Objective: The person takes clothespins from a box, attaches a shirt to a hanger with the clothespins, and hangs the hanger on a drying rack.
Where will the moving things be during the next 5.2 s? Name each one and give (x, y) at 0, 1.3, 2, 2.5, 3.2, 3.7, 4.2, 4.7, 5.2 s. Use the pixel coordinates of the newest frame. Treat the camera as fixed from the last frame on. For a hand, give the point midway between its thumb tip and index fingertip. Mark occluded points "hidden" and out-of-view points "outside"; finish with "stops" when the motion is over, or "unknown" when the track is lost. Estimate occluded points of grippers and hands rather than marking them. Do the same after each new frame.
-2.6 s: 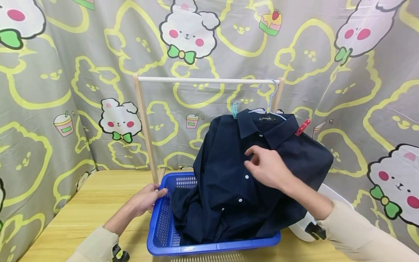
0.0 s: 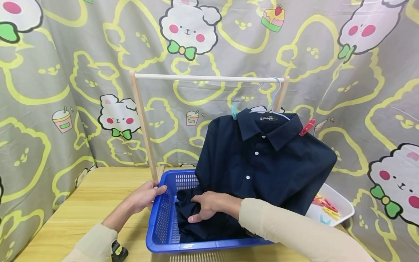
navy button-up shirt on hanger: (255, 180) (260, 179) (261, 180) (261, 179) (261, 178) (263, 176) (268, 173) (269, 170) (268, 169)
blue plastic basket: (209, 214) (209, 214) (210, 214) (210, 214) (209, 214) (208, 214) (209, 215) (207, 216) (195, 214)
left hand: (165, 189) (166, 189) (166, 189) (166, 190) (166, 189) (166, 190) (164, 190) (162, 190) (149, 188)
right hand: (191, 213) (222, 224) (222, 224) (222, 223) (219, 212) (222, 194) (232, 174) (241, 164) (245, 158)

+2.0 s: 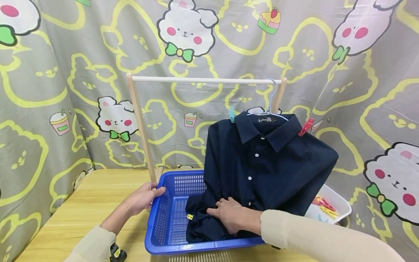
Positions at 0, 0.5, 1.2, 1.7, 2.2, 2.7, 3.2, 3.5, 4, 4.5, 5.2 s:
navy button-up shirt on hanger: (259, 180) (259, 180) (259, 178) (261, 176) (266, 173) (266, 170) (266, 169) (267, 170) (268, 171) (268, 171) (271, 174)
blue plastic basket: (208, 215) (208, 215) (207, 215) (207, 215) (208, 216) (206, 217) (193, 215) (184, 213) (167, 213) (155, 213) (157, 213)
left hand: (165, 191) (165, 191) (164, 191) (164, 191) (163, 191) (161, 191) (148, 189) (138, 188) (120, 188) (109, 190) (111, 190)
right hand: (221, 225) (220, 224) (218, 212) (220, 194) (230, 174) (239, 164) (243, 158) (246, 157) (250, 159) (249, 166) (246, 191)

